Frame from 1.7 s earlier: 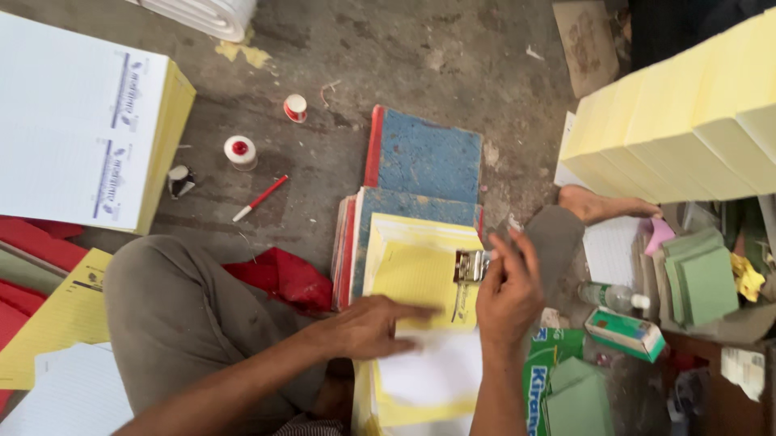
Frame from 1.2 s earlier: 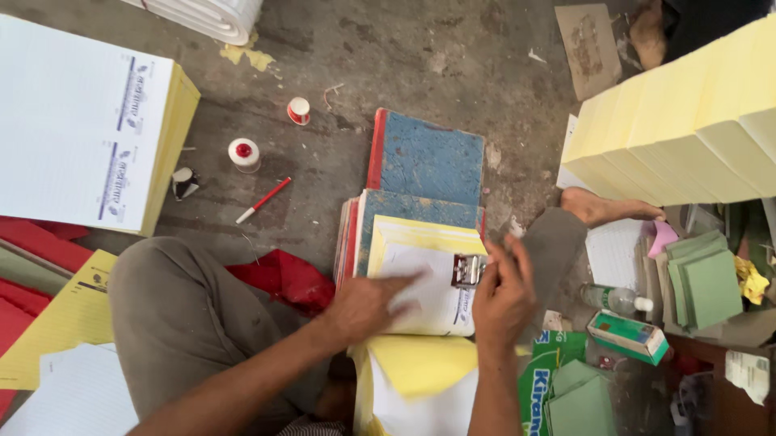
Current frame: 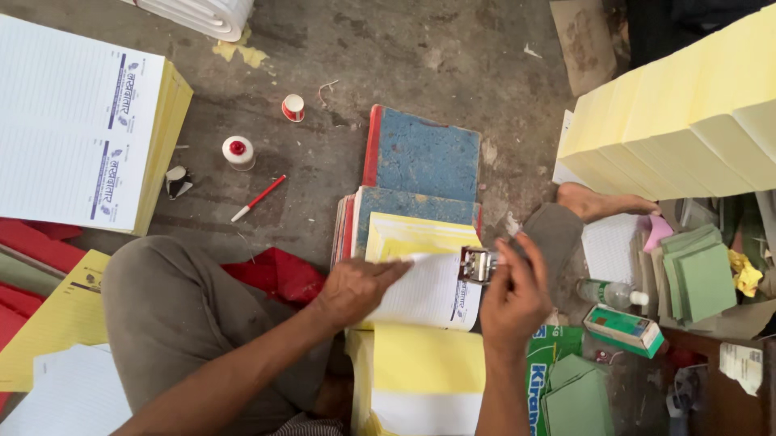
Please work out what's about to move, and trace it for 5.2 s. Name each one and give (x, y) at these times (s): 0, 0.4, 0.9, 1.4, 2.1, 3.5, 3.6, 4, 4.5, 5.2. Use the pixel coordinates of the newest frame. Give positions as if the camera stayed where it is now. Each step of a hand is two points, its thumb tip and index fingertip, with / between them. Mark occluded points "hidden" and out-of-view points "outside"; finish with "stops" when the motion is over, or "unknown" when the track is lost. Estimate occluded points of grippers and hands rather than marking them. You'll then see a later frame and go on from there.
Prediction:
metal numbering stamp: (477, 265) (466, 270) (471, 270) (476, 269) (467, 269) (526, 274) (523, 278) (491, 266) (470, 261) (470, 262)
left hand: (386, 281)/(410, 262) (376, 276)/(401, 251) (378, 275)/(403, 257) (384, 278)/(407, 259) (405, 343)/(430, 319) (380, 290)/(396, 283) (382, 287)/(396, 280) (411, 382)/(435, 369) (385, 276)/(402, 260) (406, 343)/(421, 332)
right hand: (507, 263)/(503, 247) (487, 259)/(481, 243) (494, 266)/(488, 246) (497, 266)/(495, 249) (494, 264)/(490, 245) (566, 271)/(569, 259) (563, 273)/(565, 264) (518, 249)/(520, 235) (492, 257)/(490, 238) (497, 254)/(495, 240)

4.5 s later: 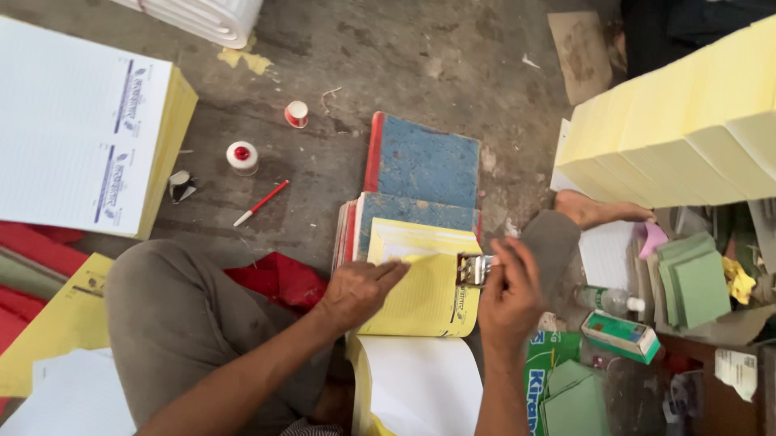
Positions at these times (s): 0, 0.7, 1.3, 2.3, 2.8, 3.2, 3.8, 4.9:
metal numbering stamp: (475, 270) (475, 271) (464, 284) (466, 287) (463, 281) (464, 280) (471, 283) (476, 272)
left hand: (389, 283)/(407, 267) (410, 351)/(425, 340) (393, 292)/(408, 269) (388, 281)/(411, 259) (384, 278)/(407, 256) (400, 293)/(413, 267) (389, 287)/(414, 265) (408, 345)/(427, 321)
right hand: (497, 266)/(495, 248) (501, 264)/(500, 250) (491, 270)/(488, 251) (487, 271)/(481, 257) (486, 270)/(477, 252) (491, 273)/(485, 252) (488, 274)/(486, 258) (507, 273)/(502, 256)

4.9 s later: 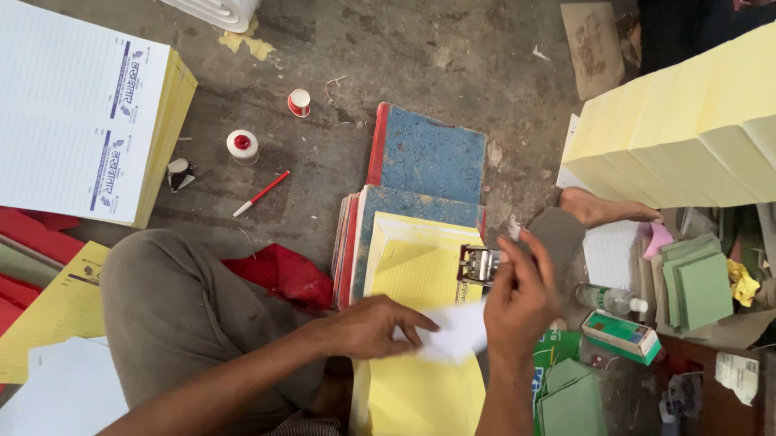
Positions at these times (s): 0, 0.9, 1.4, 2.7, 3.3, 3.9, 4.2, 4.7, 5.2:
left hand: (407, 337)/(427, 312) (398, 312)/(425, 295) (398, 312)/(421, 296) (383, 271)/(406, 252) (391, 302)/(414, 285) (394, 346)/(425, 329) (380, 283)/(404, 263) (387, 286)/(409, 271) (394, 299)/(416, 284)
right hand: (509, 266)/(504, 248) (521, 269)/(516, 253) (516, 266)/(510, 247) (490, 265)/(486, 247) (515, 269)/(514, 254) (502, 272)/(500, 252) (504, 270)/(501, 252) (510, 271)/(508, 253) (519, 274)/(516, 256)

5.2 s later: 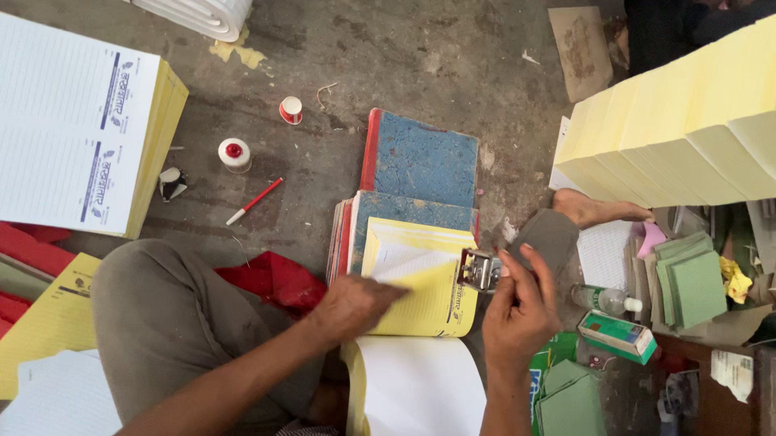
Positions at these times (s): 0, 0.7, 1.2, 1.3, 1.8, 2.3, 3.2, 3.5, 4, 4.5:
metal numbering stamp: (480, 270) (458, 278) (457, 280) (462, 281) (467, 284) (467, 272) (465, 280) (465, 277) (458, 274) (457, 277)
left hand: (389, 301)/(411, 286) (394, 301)/(407, 269) (389, 285)/(405, 257) (376, 276)/(402, 254) (381, 281)/(404, 261) (380, 277)/(404, 258) (383, 275)/(402, 259) (402, 330)/(416, 307) (390, 295)/(403, 267) (390, 299)/(405, 270)
right hand: (511, 273)/(507, 255) (483, 267)/(479, 248) (484, 269)/(477, 251) (482, 272)/(478, 256) (486, 277)/(483, 259) (494, 268)/(488, 248) (482, 270)/(480, 256) (487, 270)/(484, 249) (481, 264)/(478, 245) (481, 269)/(477, 250)

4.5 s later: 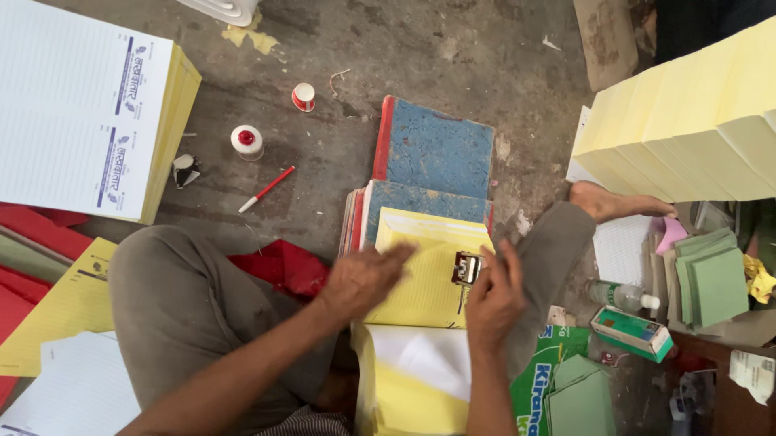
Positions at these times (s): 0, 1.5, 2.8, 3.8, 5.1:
metal numbering stamp: (467, 268) (520, 325) (413, 253) stops
pad of yellow and white forms: (422, 323) (381, 311) (425, 282) (392, 273) (392, 273)
small white ink bottle with red nozzle: (247, 140) (247, 140) (247, 140) (247, 140) (196, 110)
left hand: (399, 287)/(414, 259) (375, 263)/(388, 242) (455, 382)/(477, 359) (493, 294)/(485, 228) (228, 115)/(127, 88)
right hand: (492, 259)/(489, 240) (566, 346)/(577, 336) (506, 259)/(521, 247) (412, 253)/(413, 258) (440, 225)/(442, 223)

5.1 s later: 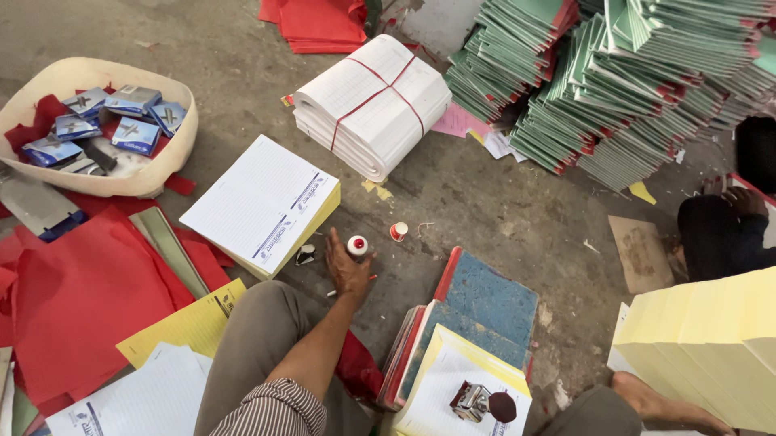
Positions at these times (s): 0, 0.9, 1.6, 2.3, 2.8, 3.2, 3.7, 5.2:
small white ink bottle with red nozzle: (356, 248) (516, 350) (590, 376) (584, 372) (581, 372) (578, 371) (526, 325) (417, 291)
small red ink pad insert: hidden (482, 422) (528, 390) (524, 391) (523, 393) (520, 392) (517, 405) (536, 424)
left hand: (374, 256)/(330, 227) (505, 348)/(550, 342) (592, 406)/(618, 404) (586, 406)/(602, 397) (582, 407)/(598, 397) (578, 397)/(595, 391) (522, 334)/(558, 311) outside/(571, 379)
right hand: (514, 388)/(516, 387) outside (547, 409)/(548, 398) (544, 410)/(546, 399) (540, 411)/(543, 398) (538, 412)/(541, 400) (531, 423)/(535, 410) outside/(557, 433)

